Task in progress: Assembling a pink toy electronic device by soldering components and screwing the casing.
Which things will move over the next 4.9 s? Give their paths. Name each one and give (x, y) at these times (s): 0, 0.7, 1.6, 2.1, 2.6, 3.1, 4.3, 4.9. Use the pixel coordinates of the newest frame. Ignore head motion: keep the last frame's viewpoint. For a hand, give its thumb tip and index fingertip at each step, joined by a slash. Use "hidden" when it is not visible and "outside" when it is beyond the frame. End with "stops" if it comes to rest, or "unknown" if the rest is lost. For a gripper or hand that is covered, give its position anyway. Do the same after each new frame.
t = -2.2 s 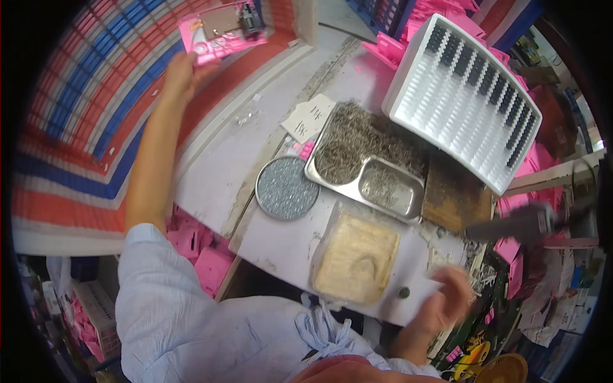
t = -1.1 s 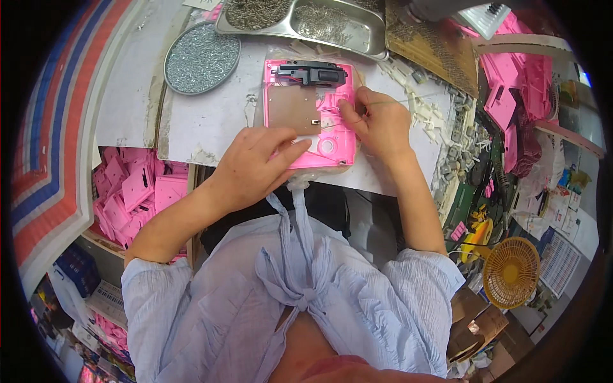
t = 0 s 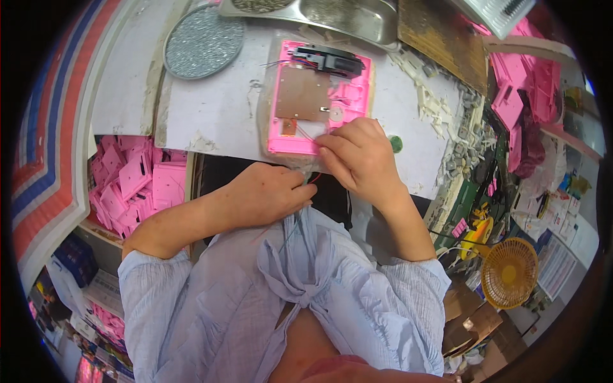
small round black speaker: hidden hidden hidden (510, 10) (448, 48) (331, 140) stops
white plastic plunger: hidden hidden hidden hidden hidden hidden (420, 98) (382, 141)
left hand: (297, 207)/(310, 194) (258, 168)/(253, 164) (267, 160)/(268, 146) (263, 163)/(263, 154) (261, 158)/(262, 148) (266, 159)/(269, 146) (351, 13)/(348, 9) (338, 80)/(343, 68)
right hand: (327, 155)/(327, 144) (302, 147)/(293, 132) (280, 168)/(279, 145) (503, 1)/outside (497, 43)/(497, 37) (339, 143)/(338, 132) (413, 97)/(419, 92) (372, 148)/(388, 128)

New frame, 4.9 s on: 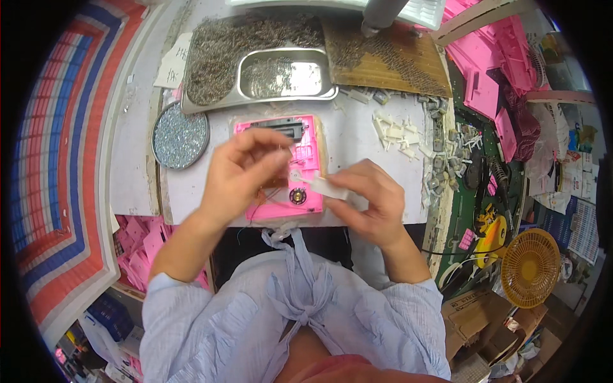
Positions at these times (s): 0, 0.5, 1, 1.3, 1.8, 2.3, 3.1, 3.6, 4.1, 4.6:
white plastic plunger: (330, 190) (290, 204) (360, 190) (365, 183) (356, 180) (314, 175) (306, 175) stops
small metal coil spring: (290, 153) (317, 169) (339, 182) (343, 170) (336, 170) (297, 175) hidden hidden hidden hidden
small silver motor: hidden hidden hidden hidden hidden hidden hidden hidden (397, 133) (380, 172)
left hand: (279, 148)/(283, 135) (275, 196)/(274, 192) (311, 171)/(300, 163) (314, 167)/(302, 160) (304, 185)/(302, 180) (279, 191)/(278, 185) (277, 194)/(277, 190) (280, 198)/(278, 190) (348, 111)/(344, 103) (387, 63)/(387, 60)
right hand: (328, 196)/(333, 176) (301, 212)/(296, 196) (358, 204)/(359, 181) (364, 196)/(367, 175) (354, 194)/(359, 174) (330, 185)/(320, 172) (341, 171)/(339, 156) (430, 117)/(441, 119) (406, 146)/(408, 147) (382, 184)/(386, 170)

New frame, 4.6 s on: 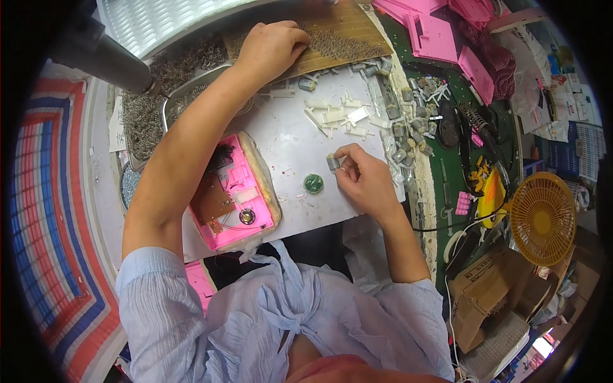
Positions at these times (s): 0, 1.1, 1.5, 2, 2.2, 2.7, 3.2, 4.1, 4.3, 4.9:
small silver motor: (333, 162) (331, 161) (330, 161) (330, 162) (328, 161) (325, 162) (326, 162) (319, 176) (320, 174) (256, 228)
left hand: (302, 44)/(303, 41) (300, 47)/(300, 42) (303, 42)/(288, 44) (292, 41)/(297, 32) (296, 48)/(304, 41) (299, 48)/(289, 47) (283, 27)/(275, 23) (223, 247)/(224, 242) (238, 249)/(238, 242) (252, 244)/(242, 228)
right hand: (340, 173)/(339, 157) (338, 171)/(335, 160) (337, 172)/(334, 157) (336, 172)/(327, 147) (334, 171)/(323, 146) (334, 172)/(323, 151) (333, 171)/(322, 150) (327, 183)/(317, 164) (320, 192)/(314, 166) (260, 242)/(249, 211)

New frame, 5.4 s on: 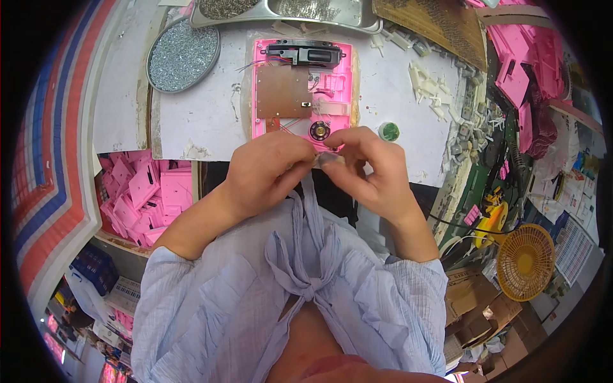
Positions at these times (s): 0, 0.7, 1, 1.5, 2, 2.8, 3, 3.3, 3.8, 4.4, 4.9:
small silver motor: (329, 160) (325, 152) (331, 122) (337, 85) stops
black soldering iron: hidden hidden hidden hidden hidden hidden hidden hidden hidden (515, 194) (435, 146)
left hand: (306, 163)/(308, 155) (305, 160)/(301, 151) (315, 144)/(320, 120) (264, 85)/(260, 65) (272, 95)/(267, 89) (310, 84)/(325, 66) (322, 80)/(328, 71) (317, 81)/(320, 74) (321, 99)/(326, 91) (330, 87)/(332, 79) (327, 89)/(329, 80)
right hand: (325, 173)/(328, 141) (336, 164)/(334, 150) (359, 116)/(365, 93) (345, 92)/(347, 76) (328, 84)/(324, 71) (338, 85)/(341, 76) (334, 85)/(339, 76) (329, 88)/(335, 80) (455, 139)/(464, 133) (521, 201)/(514, 195) (422, 172)/(430, 156)

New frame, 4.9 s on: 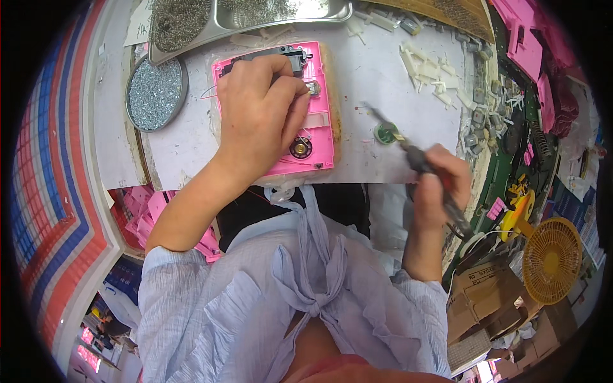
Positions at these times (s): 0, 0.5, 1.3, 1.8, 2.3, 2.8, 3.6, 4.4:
black soldering iron: (421, 165) (377, 151) (384, 156) (375, 144) (370, 145) (396, 148) (390, 133) (305, 53)
left hand: (302, 98)/(299, 89) (302, 98)/(299, 88) (300, 95)/(298, 87) (300, 94)/(304, 84) (298, 97)/(304, 85) (299, 97)/(305, 84) (255, 94)/(250, 85) (270, 89)/(269, 81)
right hand: (426, 178)/(435, 157) (367, 157)/(379, 138) (375, 157)/(388, 140) (366, 148)/(378, 131) (360, 146)/(372, 129) (381, 148)/(396, 131) (378, 135)/(395, 111) (283, 78)/(284, 24)

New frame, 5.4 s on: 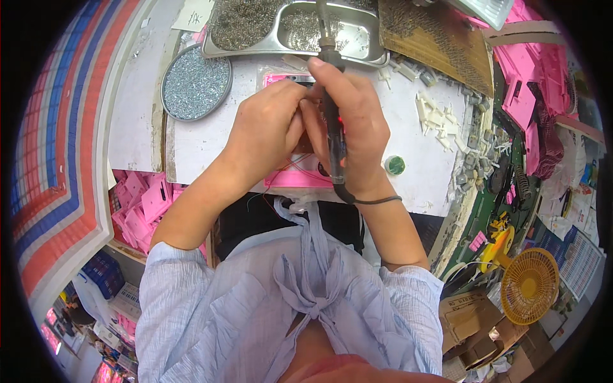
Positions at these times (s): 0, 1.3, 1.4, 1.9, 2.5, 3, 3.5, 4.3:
black soldering iron: (330, 84) (353, 95) (355, 94) (388, 168) (366, 163) (363, 164) (365, 166) (366, 160)
left hand: (303, 109)/(309, 96) (313, 108)/(306, 107) (312, 109)/(303, 105) stops
right hand: (309, 108)/(314, 63) (324, 109)/(343, 75) (329, 114)/(345, 80) (372, 164)/(382, 147) (352, 159)/(355, 145) (348, 159)/(348, 147) (353, 162)/(351, 150) (354, 154)/(352, 142)

